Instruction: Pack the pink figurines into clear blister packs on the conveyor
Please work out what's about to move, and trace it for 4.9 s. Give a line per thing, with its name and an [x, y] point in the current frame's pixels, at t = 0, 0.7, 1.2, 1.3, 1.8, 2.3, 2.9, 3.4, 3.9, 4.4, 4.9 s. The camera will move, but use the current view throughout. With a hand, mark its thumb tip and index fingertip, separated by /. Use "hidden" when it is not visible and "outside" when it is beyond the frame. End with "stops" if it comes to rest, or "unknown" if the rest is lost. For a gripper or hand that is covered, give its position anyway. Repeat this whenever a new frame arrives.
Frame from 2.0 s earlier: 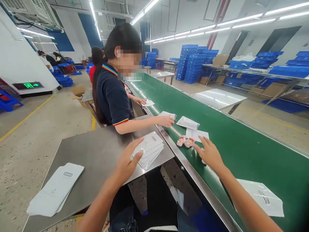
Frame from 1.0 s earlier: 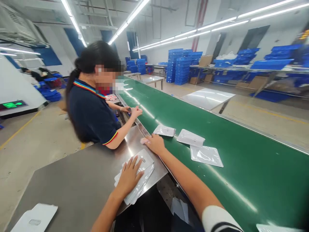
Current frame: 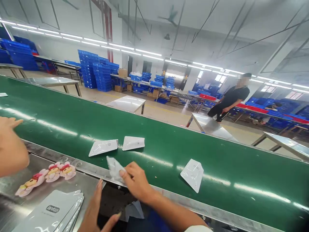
pink figurine: [68, 171] [68, 171] [64, 170] [65, 171] [60, 178] hidden hidden hidden hidden hidden hidden
pink figurine: [54, 172] [54, 172] [54, 172] [54, 172] [54, 172] [54, 172] [54, 172] [54, 172] [54, 167] [65, 178] hidden
white plastic pouch: [116, 170] outside outside outside [16, 200] [51, 178] [90, 153] [48, 157] stops
white plastic pouch: hidden hidden hidden hidden hidden [17, 224] [18, 222] outside outside [11, 201] [68, 155]
left hand: [111, 210]/[98, 186] outside/[62, 213] [42, 203]/[47, 207] [48, 198]/[49, 201] [67, 190]/[64, 189] [82, 181]/[82, 170] [13, 204]/[12, 205] outside/[23, 217] [34, 202]/[37, 204] [64, 190]/[62, 190] [28, 197]/[13, 195]
right hand: [123, 174]/[121, 177] [40, 220]/[49, 220] [56, 165]/[64, 164] [57, 165]/[66, 164] [55, 172]/[61, 169] [79, 170]/[85, 174] [90, 143]/[93, 139] [13, 211]/[20, 214] [46, 158]/[55, 160] [46, 174]/[53, 176] [90, 144]/[98, 145]

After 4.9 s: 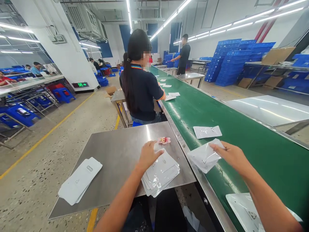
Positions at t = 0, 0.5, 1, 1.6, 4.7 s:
pink figurine: [165, 140] [165, 140] [164, 141] [167, 151] hidden
white plastic pouch: [206, 155] [216, 167] [216, 167] [216, 167] hidden
white plastic pouch: [160, 166] [159, 159] [154, 159] [162, 159] hidden
left hand: [165, 153]/[161, 145] [156, 148]/[156, 145] [154, 155]/[156, 156] [165, 163]/[161, 160] [160, 195]/[159, 173]
right hand: [210, 147]/[214, 151] [183, 146]/[182, 140] [167, 138]/[167, 143] [173, 143]/[174, 146] [182, 152]/[181, 145]

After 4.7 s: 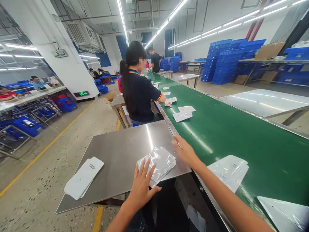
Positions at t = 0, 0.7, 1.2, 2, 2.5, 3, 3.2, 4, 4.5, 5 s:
pink figurine: hidden [171, 104] [171, 104] [171, 104] [177, 114] [169, 109] [173, 119] hidden hidden hidden
pink figurine: hidden hidden hidden [166, 99] [166, 99] [166, 99] [166, 99] [166, 99] [166, 99] [179, 119]
white plastic pouch: [186, 109] [186, 109] [191, 112] [161, 107] [159, 115] [164, 112] [168, 114] [195, 132] [195, 120] [195, 120]
white plastic pouch: hidden hidden hidden hidden hidden [163, 145] [163, 145] [165, 149] [164, 141] [162, 136]
left hand: [158, 184]/[155, 164] [162, 168]/[162, 155] unknown
right hand: [175, 142]/[175, 137] [164, 149]/[164, 143] [199, 112]/[202, 112] [174, 123]/[172, 125] [180, 112]/[180, 116] [174, 104]/[174, 109] [175, 117]/[176, 120] [199, 128]/[203, 130] [168, 134]/[169, 136] [184, 114]/[185, 120]

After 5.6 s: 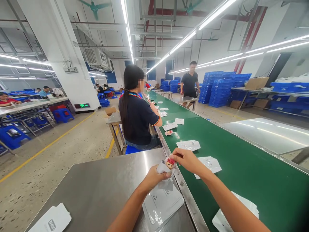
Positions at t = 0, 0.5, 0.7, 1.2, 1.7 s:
white plastic pouch: [165, 175] [172, 179] [180, 159] [186, 155] [195, 160]
white plastic pouch: [163, 202] [163, 202] [163, 202] [161, 193] [163, 186]
left hand: [171, 174]/[170, 171] [173, 178]/[174, 167] [166, 185]/[159, 169] [160, 182]/[161, 173] [165, 178]/[165, 170]
right hand: [172, 155]/[174, 158] [173, 167]/[178, 173] [185, 146]/[192, 153] [194, 150]/[196, 151] [165, 172]/[168, 175]

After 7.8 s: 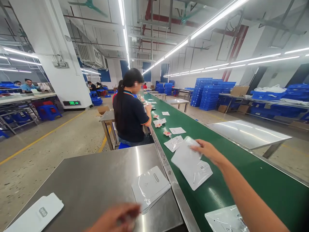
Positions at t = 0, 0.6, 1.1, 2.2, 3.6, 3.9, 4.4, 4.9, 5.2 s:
pink figurine: [167, 133] [167, 133] [167, 133] [173, 141] hidden hidden hidden hidden hidden
pink figurine: [158, 125] [158, 125] [158, 125] [158, 125] [158, 125] [158, 125] [176, 151] [169, 141] [172, 150]
white plastic pouch: [187, 155] [155, 190] stops
white plastic pouch: hidden [186, 159] [201, 155] [161, 151] [181, 157] [193, 162] [195, 177] stops
white plastic pouch: [177, 130] [177, 130] [177, 130] [177, 130] [206, 155] [202, 146] [161, 154] [168, 162] [169, 164]
right hand: [192, 146]/[192, 144] [189, 153]/[193, 149] [209, 152]/[210, 152] [178, 141]/[177, 144] [195, 157]/[194, 158] [207, 147]/[207, 151] [182, 148]/[185, 154] [182, 142]/[181, 146] [184, 150]/[187, 157]

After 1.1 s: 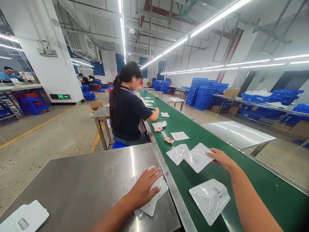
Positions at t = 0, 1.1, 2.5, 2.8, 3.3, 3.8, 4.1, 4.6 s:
pink figurine: [158, 129] [158, 129] [158, 129] [158, 129] [176, 154] [174, 148] [182, 161] hidden
white plastic pouch: [199, 157] [161, 155] [181, 160] [193, 165] [198, 184] stops
white plastic pouch: [180, 136] [180, 136] [201, 155] [200, 147] [159, 155] [166, 164] [168, 167] [173, 168]
left hand: [158, 189]/[162, 175] [162, 160]/[160, 157] [179, 158]/[178, 158] [192, 163]/[184, 148] [160, 150]/[161, 154] [171, 167]/[170, 162] [172, 172]/[171, 167] [182, 178]/[179, 172]
right hand: [205, 153]/[206, 153] [175, 141]/[174, 144] [190, 157]/[190, 157] [203, 148]/[203, 152] [179, 149]/[181, 155] [181, 143]/[179, 147] [183, 152]/[186, 159] [176, 170]/[175, 175]

